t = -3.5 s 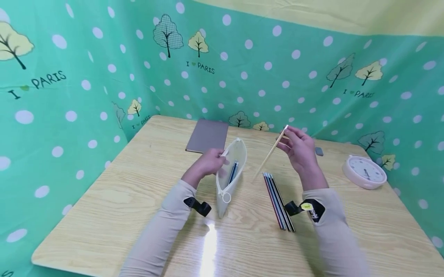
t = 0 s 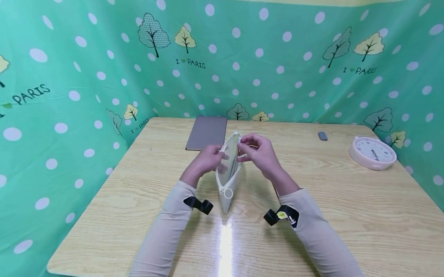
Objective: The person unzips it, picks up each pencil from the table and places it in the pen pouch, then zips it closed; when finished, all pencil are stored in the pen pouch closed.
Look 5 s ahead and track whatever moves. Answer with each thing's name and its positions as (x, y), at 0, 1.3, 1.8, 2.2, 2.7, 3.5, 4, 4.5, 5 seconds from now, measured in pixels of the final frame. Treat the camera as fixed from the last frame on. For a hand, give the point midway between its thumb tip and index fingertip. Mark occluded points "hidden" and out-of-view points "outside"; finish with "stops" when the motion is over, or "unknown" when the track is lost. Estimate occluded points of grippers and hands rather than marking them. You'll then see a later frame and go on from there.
black striped pencil: (284, 193) (284, 193) (285, 194) (273, 151) (262, 142) (240, 151) (231, 156) (228, 158) (227, 159)
right hand: (236, 144) (273, 165) (273, 169) (283, 123) (287, 119) (262, 124) (239, 136) (234, 141) (234, 142)

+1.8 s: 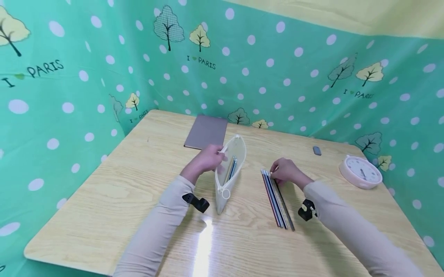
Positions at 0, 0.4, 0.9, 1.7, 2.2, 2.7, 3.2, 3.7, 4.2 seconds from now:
black striped pencil: (282, 200) (279, 159) (269, 150) (248, 157) (240, 160) (236, 163) (235, 163) hidden hidden
right hand: (271, 175) (287, 133) (293, 130) (269, 132) (246, 141) (240, 145) (240, 145) (259, 137) (267, 167)

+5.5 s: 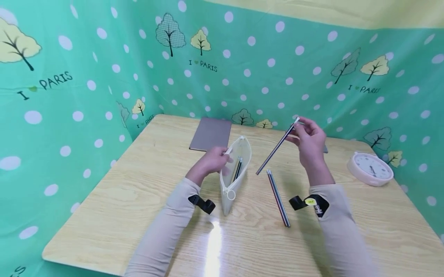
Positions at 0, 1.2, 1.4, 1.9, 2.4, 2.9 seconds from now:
dark blue pencil: (277, 146) (264, 150) (256, 157) (252, 161) (247, 165) hidden
right hand: (294, 121) (281, 127) (265, 132) (252, 139) (245, 145) unknown

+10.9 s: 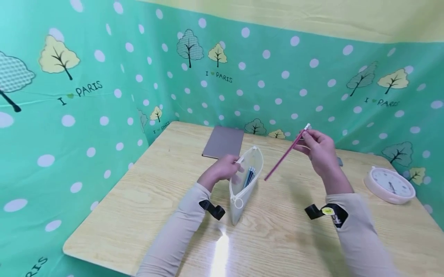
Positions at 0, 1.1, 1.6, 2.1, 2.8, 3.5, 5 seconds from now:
translucent white zip pen pouch: (245, 184) (243, 184) (243, 184) (243, 184) (243, 184) (250, 174) (296, 178)
red pencil: (287, 153) (259, 164) (256, 169) (258, 170) (258, 170) hidden hidden
left hand: (239, 165) (240, 163) (241, 164) (242, 163) (243, 163) (243, 163) (256, 170)
right hand: (298, 132) (264, 147) (255, 155) (255, 159) (255, 158) (238, 202) (255, 163)

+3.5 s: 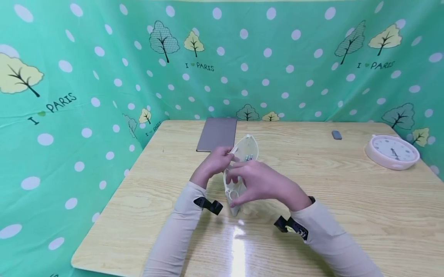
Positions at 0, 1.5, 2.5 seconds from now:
translucent white zip pen pouch: (240, 165) (289, 162) hidden
left hand: (234, 154) (247, 159) unknown
right hand: (228, 196) (244, 153) unknown

